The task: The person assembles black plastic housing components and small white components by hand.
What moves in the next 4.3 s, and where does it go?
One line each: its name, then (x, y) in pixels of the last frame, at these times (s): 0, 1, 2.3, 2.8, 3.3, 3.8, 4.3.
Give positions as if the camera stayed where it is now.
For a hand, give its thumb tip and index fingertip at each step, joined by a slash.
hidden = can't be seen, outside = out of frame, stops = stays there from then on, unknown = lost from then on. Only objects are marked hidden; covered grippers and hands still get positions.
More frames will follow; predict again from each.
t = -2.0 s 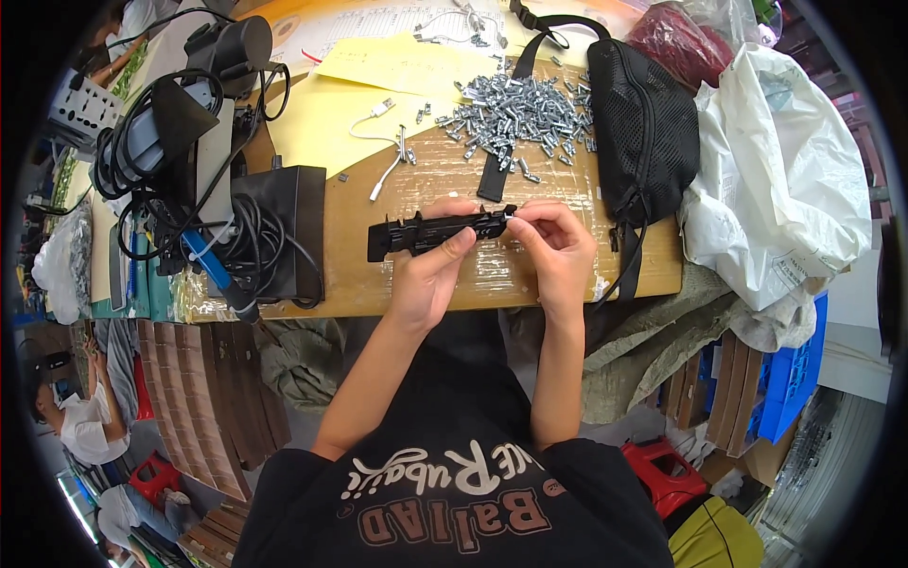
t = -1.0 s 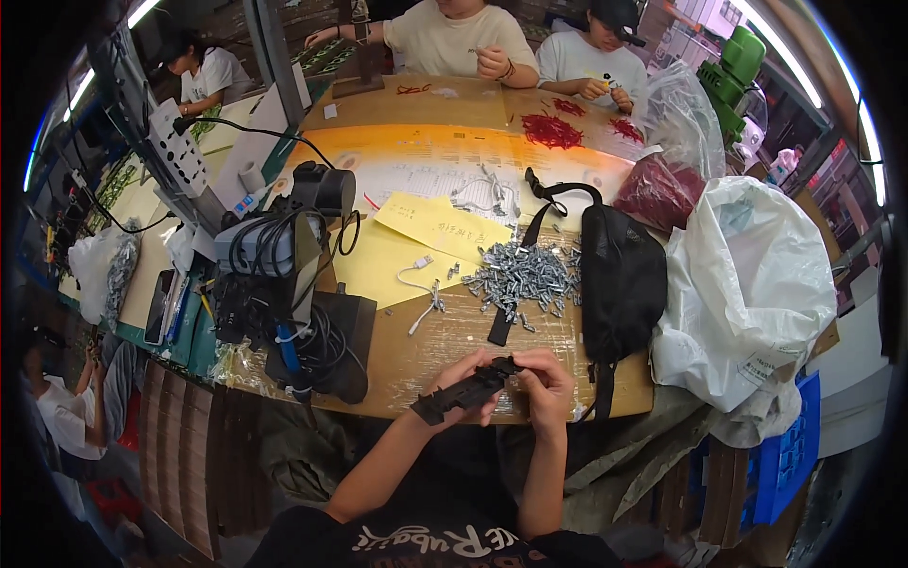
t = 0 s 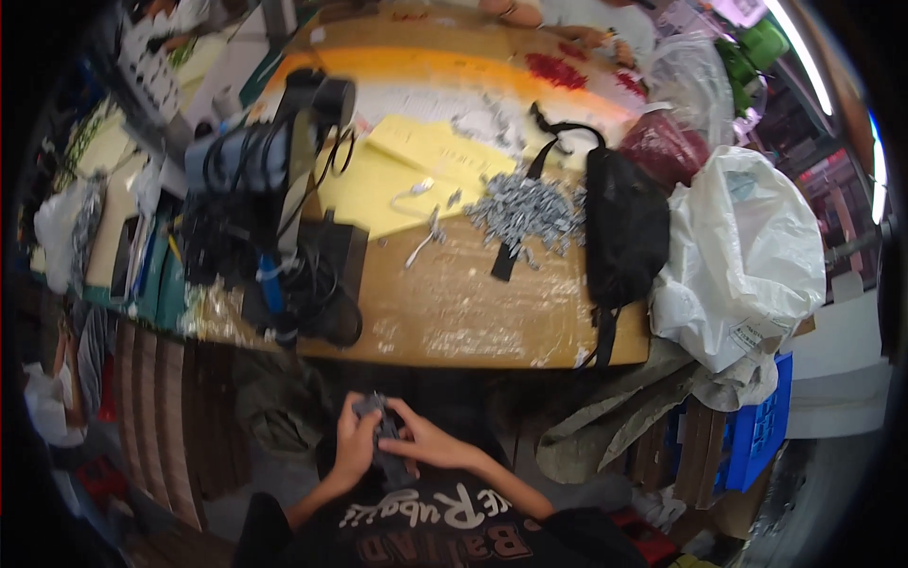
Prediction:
black plastic housing: (386, 437) (343, 422) (336, 418) (335, 418) (340, 422) (337, 422) (457, 414)
left hand: (377, 411)/(374, 407) (318, 390)/(319, 390) (310, 386)/(311, 382) (310, 386)/(311, 384) (316, 391)/(316, 387) (312, 392)/(312, 388) (371, 396)/(376, 391)
right hand: (384, 443)/(379, 405) (342, 413)/(330, 378) (336, 407)/(325, 373) (335, 411)/(321, 374) (339, 412)/(324, 378) (337, 414)/(321, 378) (464, 416)/(452, 376)

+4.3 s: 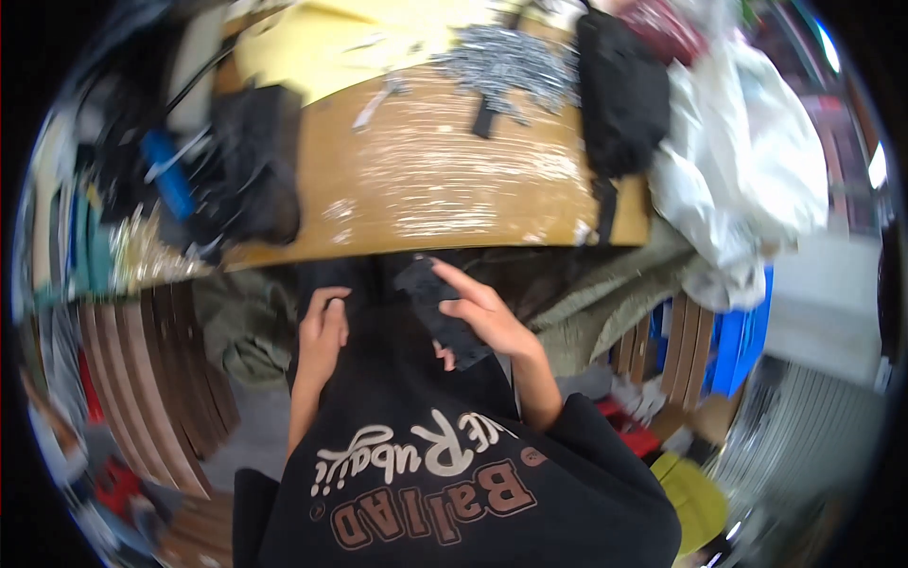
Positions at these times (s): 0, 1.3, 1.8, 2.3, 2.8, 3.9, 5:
black plastic housing: hidden hidden hidden (115, 170) (93, 190) (487, 149) (430, 133)
small silver-white component: hidden hidden hidden hidden (527, 95) (529, 95) (503, 161)
left hand: (337, 304)/(342, 297) (161, 302)/(169, 293) (122, 168)/(104, 144) (122, 192)/(106, 192) (76, 208)/(80, 211) (474, 184)/(448, 167) (461, 156)/(434, 123)
right hand: (449, 314)/(429, 266) (635, 242)/(644, 230) (522, 106)/(528, 88) (522, 110)/(528, 99) (529, 105)/(530, 97) (534, 103)/(537, 90) (507, 169)/(522, 151)

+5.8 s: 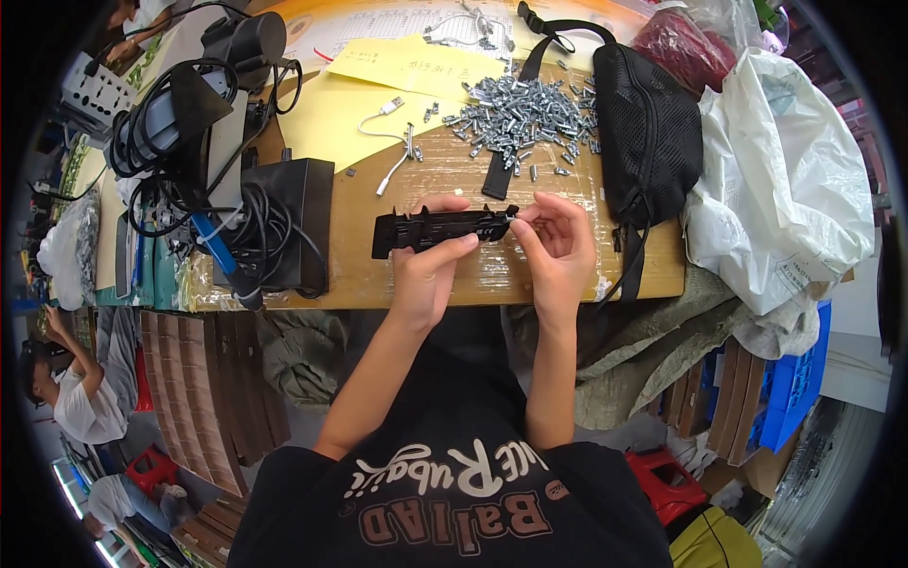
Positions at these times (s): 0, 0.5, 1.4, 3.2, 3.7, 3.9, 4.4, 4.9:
black plastic housing: (441, 229) (440, 232) (441, 233) (359, 412) (326, 385) stops
left hand: (472, 240)/(455, 200) (470, 242)/(459, 210) (468, 251)/(459, 223) (360, 385)/(368, 384) (312, 350)/(310, 347) (308, 345)/(308, 343) (313, 345)/(311, 341) (315, 351)/(313, 345)
right hand: (514, 225)/(539, 194) (515, 226)/(534, 204) (517, 238)/(534, 207) (373, 370)/(367, 364) (321, 403)/(327, 366) (315, 391)/(320, 364) (318, 393)/(322, 366) (320, 398)/(324, 367)

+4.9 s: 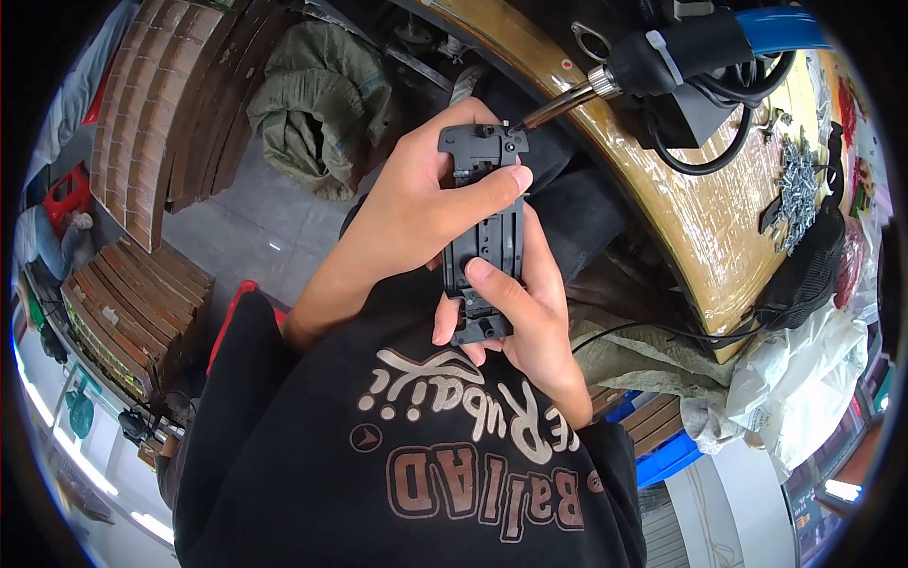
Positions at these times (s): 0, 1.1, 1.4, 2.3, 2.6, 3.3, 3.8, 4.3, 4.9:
black plastic housing: (484, 233) (482, 222) (482, 221) (664, 351) (668, 398) hidden hidden hidden hidden
left hand: (521, 179)/(506, 160) (529, 159)/(504, 142) (526, 163)/(503, 146) (584, 208)/(573, 197) (534, 179)/(534, 178) (530, 179)/(532, 176) (598, 280)/(596, 277) unknown
right hand: (480, 259)/(476, 191) (476, 250)/(473, 179) (476, 250)/(474, 180) (641, 356)/(665, 335) (670, 391)/(670, 398) (741, 344)/(754, 339) (763, 216)/(780, 220) (773, 235)/(773, 236) (774, 247)/(773, 246)

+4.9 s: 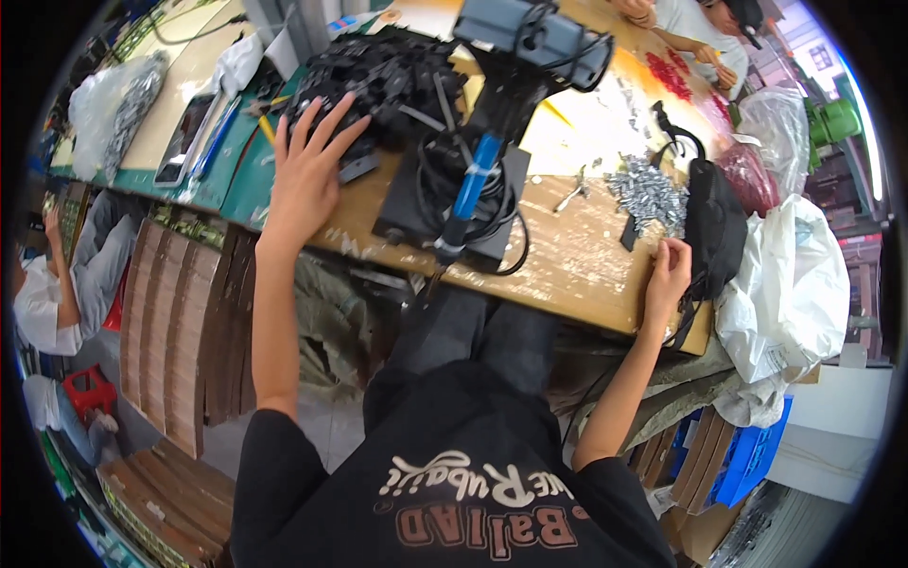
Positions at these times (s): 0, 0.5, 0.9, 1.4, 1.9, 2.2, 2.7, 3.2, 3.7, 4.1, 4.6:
black plastic housing: (345, 149) (310, 159) (317, 159) (228, 181) (623, 255) (640, 273) (627, 263) (625, 240) (629, 242) (624, 251) (626, 254)
small silver-white component: (663, 241) (655, 239) (654, 244) (649, 243) (648, 243) (651, 251) (657, 259) (652, 261) stops
left hand: (323, 165)/(364, 118) (295, 173)/(316, 118) (303, 183)/(331, 119) (197, 197)/(194, 171) (631, 235)/(615, 198) (652, 263)/(646, 245) (637, 260)/(630, 234) (633, 249)/(618, 217) (624, 242)/(625, 217) (619, 256)/(610, 240) (622, 258)/(611, 246)
right hand: (664, 244)/(664, 244) (656, 244)/(660, 241) (657, 246)/(660, 243) (649, 248)/(654, 238) (647, 252)/(654, 242) (646, 259)/(657, 250) (655, 263)/(664, 255) (654, 267)/(667, 253) (650, 262)/(662, 255) stops

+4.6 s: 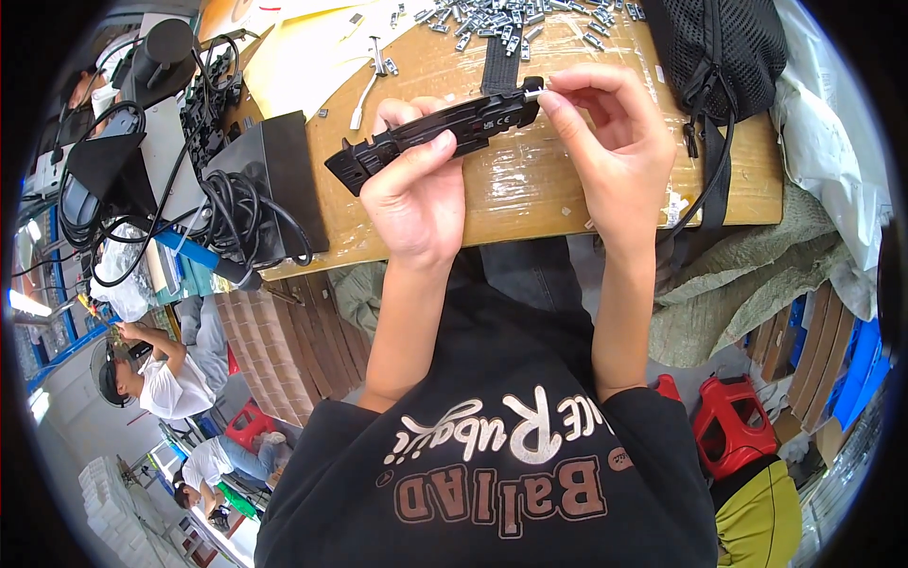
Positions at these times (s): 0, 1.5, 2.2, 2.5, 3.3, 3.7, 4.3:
black plastic housing: (434, 133) (406, 349) (365, 338) (361, 339) (364, 332) (357, 335) (372, 316)
left hand: (444, 141)/(412, 136) (391, 313)/(398, 306) (339, 307)/(343, 309) (335, 309)/(337, 312) (338, 303)/(342, 303) (334, 305)/(336, 306) (347, 285)/(355, 272)
right hand: (548, 103)/(557, 84) (401, 303)/(390, 289) (376, 345)/(373, 301) (375, 345)/(371, 301) (376, 337)/(374, 296) (367, 340)/(365, 300) (371, 319)/(371, 288)

